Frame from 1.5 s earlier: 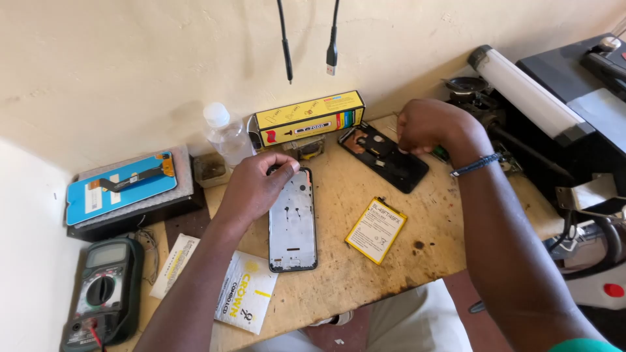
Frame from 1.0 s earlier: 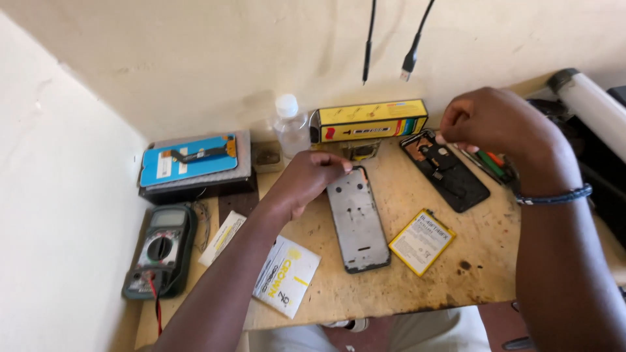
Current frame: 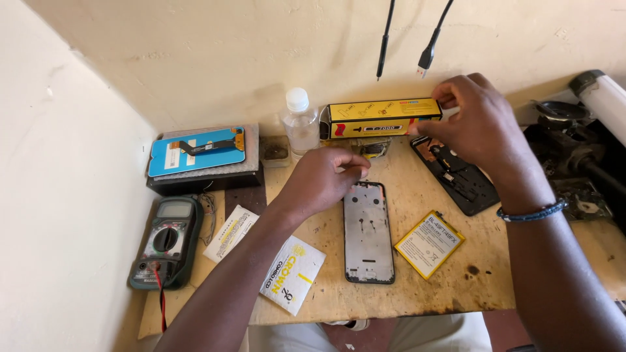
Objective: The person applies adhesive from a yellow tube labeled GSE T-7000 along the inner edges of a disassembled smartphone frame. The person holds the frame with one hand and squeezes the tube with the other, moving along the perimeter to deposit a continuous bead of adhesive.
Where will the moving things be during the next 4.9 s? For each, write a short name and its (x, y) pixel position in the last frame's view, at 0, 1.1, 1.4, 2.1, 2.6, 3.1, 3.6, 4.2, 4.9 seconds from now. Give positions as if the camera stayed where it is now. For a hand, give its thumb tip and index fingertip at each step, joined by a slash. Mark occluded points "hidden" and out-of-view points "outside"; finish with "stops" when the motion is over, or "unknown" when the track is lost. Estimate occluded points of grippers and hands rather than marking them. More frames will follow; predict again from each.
yellow cardboard glue box: (383, 118) (434, 121) (435, 126) (431, 115) (425, 118) (420, 125) (436, 123) (484, 104) (407, 133)
yellow GSE T-7000 adhesive tube: hidden hidden hidden hidden hidden hidden hidden (349, 84) (394, 138)
left hand: (364, 169)/(370, 173) (373, 150)/(361, 122) (348, 138)/(345, 132) (361, 147)/(359, 126) (360, 146)/(371, 133) (356, 150)/(368, 141) (358, 148)/(365, 138) (273, 112)/(277, 99) (320, 132)/(332, 124)
right hand: (411, 131)/(435, 98) (480, 68)/(467, 91) (484, 70)/(470, 87) (483, 65)/(473, 87) (473, 70)/(467, 89) (452, 82)/(448, 100) (471, 76)/(465, 85) (513, 66)/(514, 78) (446, 134)/(460, 126)

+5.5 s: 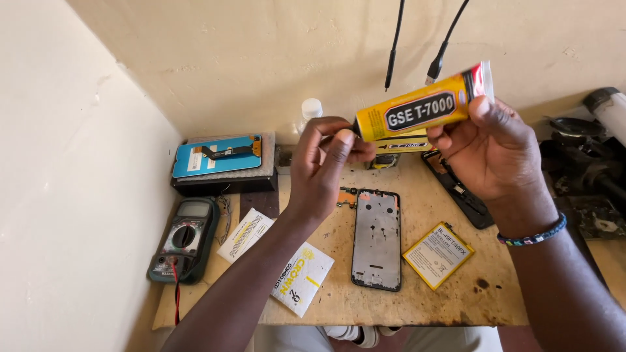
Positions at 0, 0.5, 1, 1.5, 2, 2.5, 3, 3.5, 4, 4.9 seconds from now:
grey smartphone frame: (378, 240) (378, 240) (378, 240) (372, 226) (371, 154) (368, 157) (378, 169) (382, 175) (367, 174) (367, 176)
yellow GSE T-7000 adhesive tube: (423, 109) (509, 101) (495, 107) (499, 109) (516, 99) (491, 102) (459, 134) (454, 150) (398, 185) (398, 181)
left hand: (347, 137)/(351, 131) (349, 154)/(339, 185) (369, 225)/(330, 240) (376, 222)/(358, 229) (362, 146)/(387, 137) (332, 125)/(389, 118) (347, 135)/(388, 114) (351, 141)/(376, 110) (327, 134)/(372, 132) (328, 137)/(355, 137)
right hand: (476, 103)/(449, 99) (515, 89)/(484, 97) (495, 93)/(469, 101) (502, 95)/(475, 99) (526, 86)/(492, 89) (500, 96)/(471, 88) (432, 135)/(438, 108) (419, 151)/(431, 120) (371, 188)/(394, 151) (377, 181)/(397, 150)

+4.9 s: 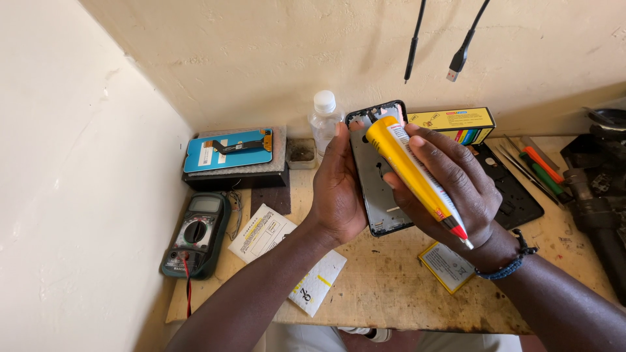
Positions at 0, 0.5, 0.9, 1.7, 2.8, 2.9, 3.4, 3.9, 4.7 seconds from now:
yellow GSE T-7000 adhesive tube: (415, 176) (415, 176) (415, 177) (414, 178) (410, 181) (412, 181) (411, 183) (411, 182) (469, 153)
left hand: (339, 128)/(368, 127) (339, 129)/(368, 130) (338, 128)/(367, 130) (339, 130)/(367, 130) (343, 129)/(378, 129) (343, 129)/(374, 130) (344, 129)/(380, 129) (344, 129)/(378, 129) (351, 133)/(386, 129)
right hand: (391, 175)/(415, 142) (393, 175)/(416, 140) (393, 175)/(417, 140) (391, 179)/(416, 141) (387, 181)/(410, 147) (388, 182)/(412, 147) (387, 183)/(410, 149) (387, 183)/(410, 148) (432, 156)/(438, 123)

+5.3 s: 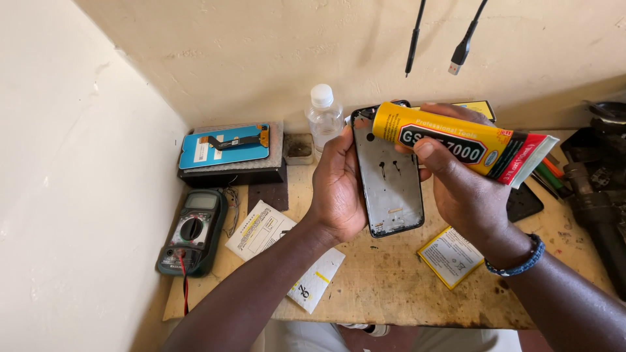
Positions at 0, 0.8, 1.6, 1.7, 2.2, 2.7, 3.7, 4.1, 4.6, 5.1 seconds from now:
yellow GSE T-7000 adhesive tube: (458, 145) (454, 144) (458, 142) (455, 143) (456, 140) (468, 134) (461, 125) (462, 128) stops
left hand: (350, 128)/(371, 128) (350, 127)/(376, 124) (354, 126)/(395, 116) (354, 126)/(394, 115) (352, 124)/(400, 111) (355, 123)/(402, 110) (358, 125)/(408, 122) (355, 125)/(407, 118) (356, 124)/(404, 113) (357, 124)/(403, 111)
right hand: (424, 145)/(429, 109) (417, 148)/(426, 111) (423, 144)/(428, 108) (421, 147)/(425, 110) (421, 145)/(423, 109) (435, 138)/(435, 111) (430, 131)/(431, 101) (429, 133)/(433, 105) stops

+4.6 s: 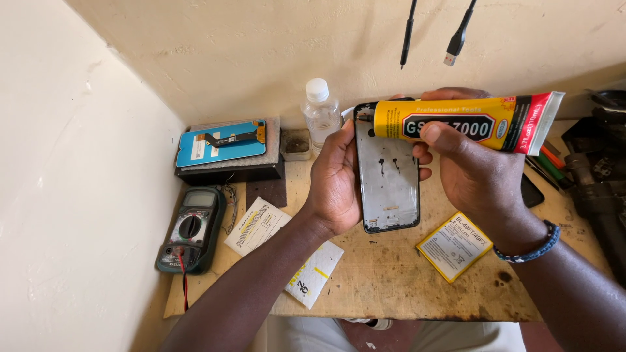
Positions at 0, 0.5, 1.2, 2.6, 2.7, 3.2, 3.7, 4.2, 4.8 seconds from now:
right hand: (427, 129)/(429, 101) (424, 131)/(428, 107) (426, 129)/(429, 101) (425, 136)/(427, 112) (427, 134)/(428, 111) (425, 135)/(427, 111) (426, 141)/(423, 116) (425, 145)/(423, 116) (426, 147)/(421, 116)

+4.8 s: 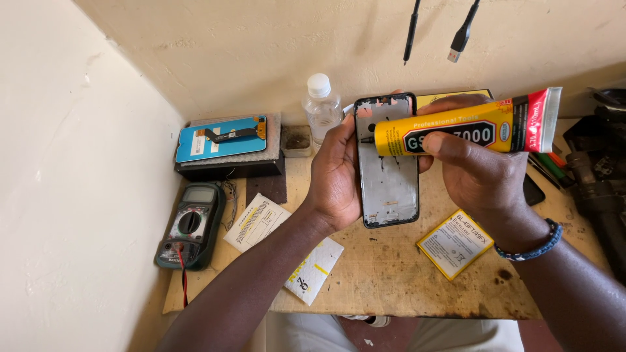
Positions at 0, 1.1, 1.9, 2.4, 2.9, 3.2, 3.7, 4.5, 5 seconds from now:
grey smartphone frame: (387, 161) (386, 161) (383, 159) (381, 156) (381, 155) stops
yellow GSE T-7000 adhesive tube: (462, 130) (458, 134) (453, 137) (450, 139) (449, 141) (447, 140) (446, 143) stops
left hand: (353, 113)/(405, 102) (352, 115)/(393, 100) (345, 116)/(375, 107) (343, 115)/(375, 106) (342, 115)/(373, 104) (343, 113)/(383, 98) (341, 113)/(381, 104) (341, 113)/(390, 102) (342, 112)/(394, 108)
right hand: (430, 143)/(426, 112) (429, 147)/(426, 119) (425, 152)/(419, 124) (421, 155)/(414, 127) (421, 157)/(414, 126) (421, 155)/(412, 128) (420, 162)/(408, 132) (421, 164)/(408, 134) (417, 166)/(405, 136)

